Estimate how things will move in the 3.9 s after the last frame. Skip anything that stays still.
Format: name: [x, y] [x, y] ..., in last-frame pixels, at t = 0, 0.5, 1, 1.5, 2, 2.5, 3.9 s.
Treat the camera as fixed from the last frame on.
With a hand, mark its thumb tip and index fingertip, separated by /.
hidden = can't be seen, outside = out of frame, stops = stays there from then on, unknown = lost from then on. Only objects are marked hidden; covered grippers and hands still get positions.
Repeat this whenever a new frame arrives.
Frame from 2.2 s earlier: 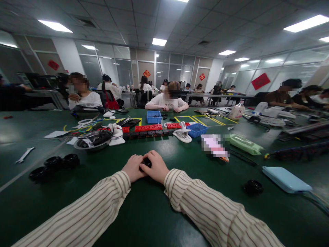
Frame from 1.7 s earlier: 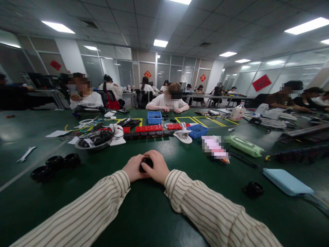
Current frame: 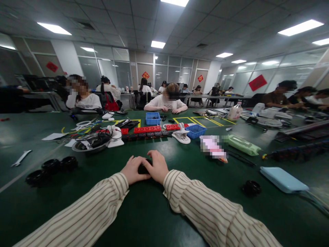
right hand: [143, 161]/[147, 156] [144, 167]/[140, 163] [140, 167]/[144, 160] [141, 167]/[142, 158] [142, 167]/[143, 162] [141, 166]/[145, 153] [143, 168]/[140, 162]

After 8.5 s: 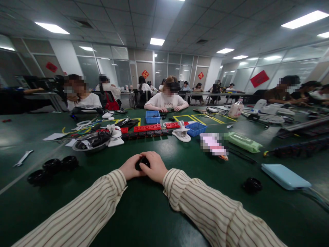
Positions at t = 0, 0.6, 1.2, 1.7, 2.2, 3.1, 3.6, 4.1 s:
right hand: [142, 165]/[140, 156] [143, 166]/[140, 161] [143, 166]/[140, 162] [140, 164]/[144, 158] [142, 167]/[138, 164] [140, 166]/[141, 157] [143, 167]/[139, 165] [140, 167]/[142, 161]

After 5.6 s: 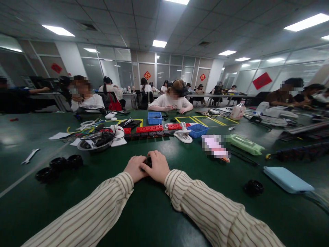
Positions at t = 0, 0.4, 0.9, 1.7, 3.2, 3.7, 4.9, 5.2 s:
black round plastic housing: [147, 163] [145, 166] [146, 164] [145, 165] [145, 165] [133, 164] [63, 175] [63, 175]
left hand: [149, 172]/[148, 163] [148, 173]/[147, 165] [149, 171]/[146, 165] [148, 171]/[148, 164] [148, 171]/[147, 166] [136, 168]/[134, 164] [154, 168]/[152, 155] [136, 162]/[137, 157]
right hand: [142, 165]/[148, 157] [145, 167]/[145, 161] [142, 164]/[146, 159] [144, 166]/[144, 161] [144, 170]/[146, 162] [158, 156]/[160, 153] [152, 159]/[155, 147] [156, 153]/[158, 146]

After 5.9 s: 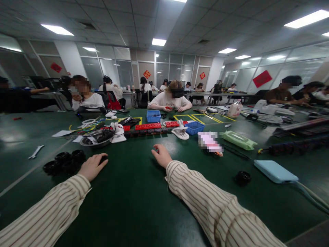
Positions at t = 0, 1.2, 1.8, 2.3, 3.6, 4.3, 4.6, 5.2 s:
black round insert: [156, 150] hidden hidden hidden [165, 150] [137, 170] [137, 183] [141, 156]
thin black ring: [103, 159] [60, 158] hidden hidden hidden hidden hidden hidden
left hand: [107, 160]/[107, 156] [72, 156]/[61, 150] [81, 163]/[67, 161] unknown
right hand: [153, 151]/[153, 148] [153, 149]/[153, 153] [153, 150]/[153, 154] [155, 150]/[154, 151] [163, 151]/[161, 145] [137, 173]/[131, 168] [138, 185]/[137, 177] [140, 154]/[145, 152]

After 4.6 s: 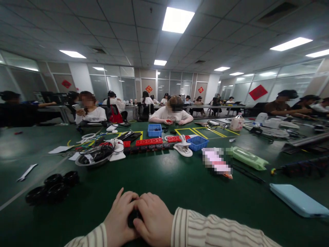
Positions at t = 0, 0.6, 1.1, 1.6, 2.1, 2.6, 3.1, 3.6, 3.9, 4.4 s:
black round insert: [134, 218] [140, 179] [141, 177] [142, 177] [144, 178] [143, 178] [143, 180] [145, 177] [143, 180] [145, 177]
left hand: [139, 229]/[142, 205] [144, 183]/[145, 179] [144, 182]/[145, 178] [145, 185]/[147, 176] [146, 184]/[145, 178] [147, 186]/[147, 174] [146, 184]/[147, 178] [148, 186]/[145, 178] stops
right hand: [135, 222]/[135, 210] [140, 177]/[145, 174] [141, 178]/[142, 174] [142, 178]/[140, 173] [142, 178]/[143, 175] [142, 176]/[144, 169] [145, 180]/[142, 178] [141, 177]/[146, 172] [145, 180]/[142, 178] [141, 179]/[145, 173]

